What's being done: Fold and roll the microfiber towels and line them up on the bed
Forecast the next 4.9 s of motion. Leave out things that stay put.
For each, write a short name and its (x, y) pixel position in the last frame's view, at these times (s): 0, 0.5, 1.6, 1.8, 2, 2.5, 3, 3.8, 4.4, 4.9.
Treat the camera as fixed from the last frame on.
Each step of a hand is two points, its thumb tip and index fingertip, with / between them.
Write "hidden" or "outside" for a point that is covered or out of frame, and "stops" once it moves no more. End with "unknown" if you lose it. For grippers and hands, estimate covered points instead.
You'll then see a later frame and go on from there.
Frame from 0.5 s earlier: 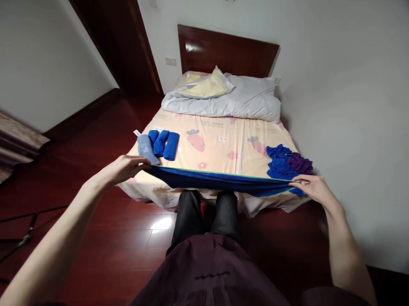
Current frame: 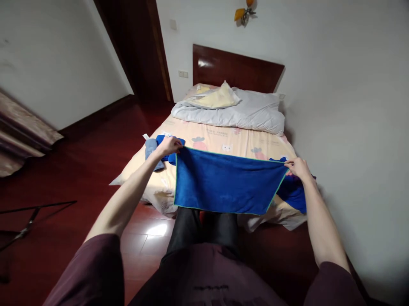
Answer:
blue towel with green trim: (227, 183) (231, 149) (221, 172) stops
left hand: (183, 147)/(182, 149) (176, 137)/(179, 136) (180, 186)/(184, 184) (202, 176)/(205, 171) (206, 178)/(209, 174) (204, 179)/(209, 175) (204, 178)/(208, 175) (207, 175)/(206, 168) (193, 174)/(192, 167) (193, 175)/(192, 167)
right hand: (282, 164)/(283, 165) (286, 157)/(284, 154) (259, 199)/(253, 196) (230, 182)/(226, 176) (212, 179)/(209, 172) (231, 179)/(229, 174) (247, 184)/(248, 178) (246, 184)/(247, 177) (246, 184)/(247, 178) (221, 174)/(223, 168)

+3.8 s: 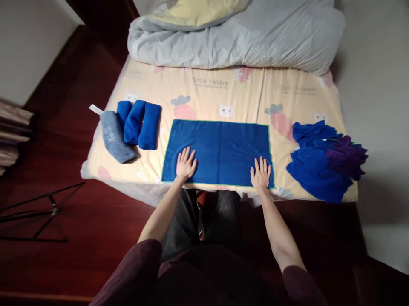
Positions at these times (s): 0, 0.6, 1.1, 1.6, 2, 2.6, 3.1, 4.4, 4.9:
left hand: (197, 161)/(195, 151) (177, 161)/(176, 150) (178, 162)/(176, 151) (178, 161)/(176, 151) (177, 160)/(176, 150) (215, 147)/(215, 138) (187, 130)/(182, 123) (186, 130)/(182, 122) (178, 170)/(175, 158)
right hand: (253, 169)/(256, 159) (253, 169)/(256, 159) (217, 159)/(219, 148) (255, 153)/(262, 146) (255, 153)/(263, 145) (255, 153)/(262, 145) (255, 153)/(262, 144) (255, 130)/(263, 125) (257, 164)/(259, 156)

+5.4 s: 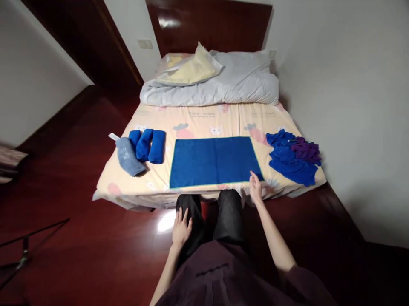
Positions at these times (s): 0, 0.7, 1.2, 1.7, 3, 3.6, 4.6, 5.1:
blue towel with green trim: (215, 161) (215, 161) (215, 161) (215, 161) (215, 161) (214, 158) (222, 156) (238, 147)
left hand: (190, 216)/(187, 206) (188, 218)/(185, 208) (188, 217)/(185, 208) (195, 214)/(194, 206) (215, 143)/(215, 142) (216, 135)/(214, 134) (213, 119)/(214, 118) (198, 93)/(195, 91)
right hand: (251, 177)/(249, 172) (217, 200)/(216, 198) (217, 186)/(218, 186) (218, 182)/(218, 184) (218, 185)/(218, 183) (219, 185)/(218, 182) (237, 184)/(234, 189) (290, 162)/(283, 168)

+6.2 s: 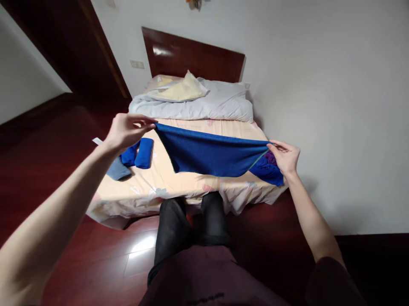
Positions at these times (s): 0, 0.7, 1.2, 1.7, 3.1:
blue towel with green trim: (211, 154) (195, 155) (193, 151) (195, 166) (194, 172)
left hand: (156, 126)/(156, 123) (155, 132)/(154, 129) (159, 158)/(161, 156) (171, 182)/(165, 178) (167, 189)/(161, 187)
right hand: (266, 144)/(269, 141) (231, 137)/(235, 136) (223, 159)/(225, 158) (220, 175)/(223, 175) (220, 184)/(226, 184)

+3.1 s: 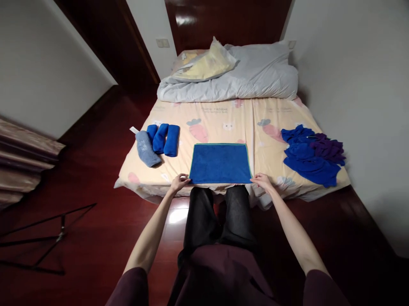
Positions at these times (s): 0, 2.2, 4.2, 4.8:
left hand: (193, 180)/(188, 177) (200, 139)/(197, 137) unknown
right hand: (249, 180)/(256, 179) (241, 139)/(243, 139) (249, 176)/(251, 178) (250, 175)/(251, 174)

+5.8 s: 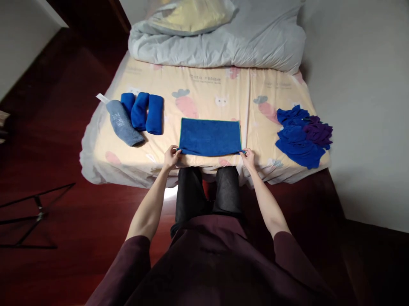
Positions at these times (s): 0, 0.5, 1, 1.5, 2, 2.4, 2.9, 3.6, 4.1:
left hand: (181, 150)/(179, 149) (178, 152)/(178, 155) (177, 152)/(177, 156) (178, 152)/(177, 155) (178, 151)/(177, 154) (178, 151)/(176, 153) (178, 152)/(174, 153) (182, 159)/(181, 152) (178, 154)/(180, 151)

